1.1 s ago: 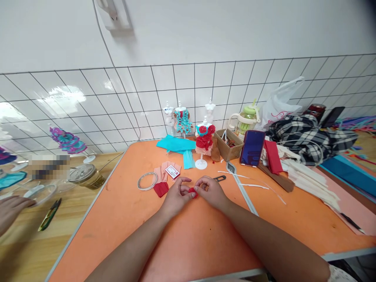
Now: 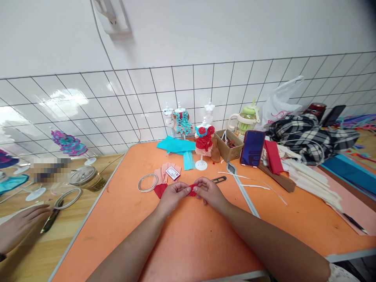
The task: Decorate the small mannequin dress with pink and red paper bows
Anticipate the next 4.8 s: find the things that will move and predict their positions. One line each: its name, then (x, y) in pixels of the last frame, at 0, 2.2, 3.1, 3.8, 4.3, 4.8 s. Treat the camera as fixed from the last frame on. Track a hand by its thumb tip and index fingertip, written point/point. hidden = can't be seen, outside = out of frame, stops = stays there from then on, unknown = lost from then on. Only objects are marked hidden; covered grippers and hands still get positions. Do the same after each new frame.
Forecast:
small red paper bow: (192, 190) (206, 143) (206, 143) stops
left hand: (192, 188)/(191, 190) (204, 163)/(205, 157) (204, 166)/(208, 166) (204, 167)/(206, 167) stops
right hand: (194, 188)/(196, 186) (210, 143)/(213, 141) (210, 143)/(211, 142) (211, 143)/(219, 146) (212, 143)/(217, 142) (213, 143)/(229, 119)

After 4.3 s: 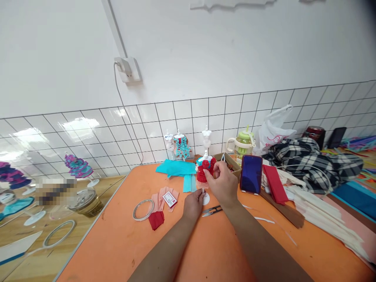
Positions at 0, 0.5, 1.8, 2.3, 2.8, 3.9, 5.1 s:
small mannequin with red, pink and teal paper dress: (204, 177) (205, 178) (205, 176) (199, 175) (191, 170) (191, 173) (197, 175)
left hand: (204, 194)/(206, 194) (203, 193)/(206, 197) (203, 194)/(206, 192) (199, 191)/(201, 194) (195, 190)/(198, 188) (195, 191)/(198, 190) (198, 194)/(200, 194)
right hand: (207, 171)/(212, 170) (208, 171)/(221, 149) (206, 174)/(207, 167) (220, 182)/(219, 173) (218, 204)/(214, 203) (208, 191)/(206, 187) (206, 184)/(207, 184)

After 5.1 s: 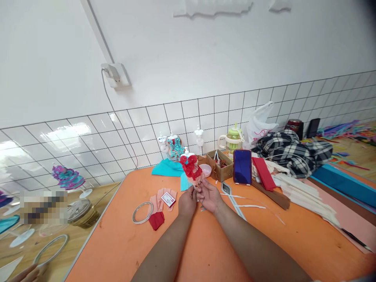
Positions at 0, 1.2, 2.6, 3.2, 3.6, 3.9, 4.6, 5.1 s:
small mannequin with red, pink and teal paper dress: (193, 173) (196, 172) (185, 169) (165, 190) (180, 181) (170, 184) (180, 187) (181, 187)
black thread snips: (209, 204) (209, 204) (209, 204) (196, 205) (184, 205) (179, 212) (181, 220) (179, 217)
left hand: (196, 191)/(198, 190) (196, 194)/(198, 196) (191, 187)/(193, 186) (167, 213)/(175, 214) (177, 202)/(185, 206) (175, 204)/(182, 211) unknown
right hand: (202, 180)/(202, 180) (196, 188)/(200, 177) (203, 192)/(200, 187) (209, 205)/(208, 206) (199, 198)/(193, 197) (191, 207)/(186, 212) (191, 209)/(188, 213) (192, 207)/(189, 213)

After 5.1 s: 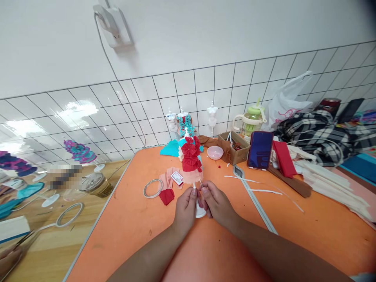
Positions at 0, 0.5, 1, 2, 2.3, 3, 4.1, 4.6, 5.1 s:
black thread snips: (205, 202) (205, 202) (205, 202) (205, 203) (205, 203) (204, 203) (205, 208) (207, 210) (208, 211)
left hand: (197, 191)/(201, 203) (197, 191)/(201, 203) (197, 191)/(201, 203) (197, 191)/(201, 203) (197, 191)/(201, 203) (192, 187)/(198, 194) (197, 191)/(201, 199) (200, 192)/(204, 196) (201, 191)/(206, 196)

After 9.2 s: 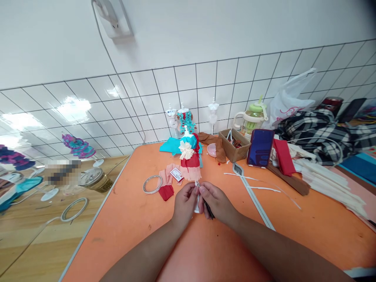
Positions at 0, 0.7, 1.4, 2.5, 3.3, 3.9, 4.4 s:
small mannequin with red, pink and teal paper dress: (190, 164) (190, 165) (191, 165) (192, 164) (194, 165) (195, 165) (173, 164)
black thread snips: (208, 208) (208, 208) (207, 210) (208, 208) (207, 209) (204, 193) (199, 193)
left hand: (198, 188)/(201, 189) (199, 189)/(199, 189) (199, 189)/(199, 189) (200, 189)/(200, 189) (199, 189)/(197, 189) (194, 186)/(190, 188) (181, 182)/(186, 183)
right hand: (201, 186)/(198, 196) (201, 186)/(199, 196) (200, 188)/(198, 197) (201, 186)/(199, 196) (200, 189)/(197, 197) (197, 193)/(195, 194) (191, 186)/(191, 177)

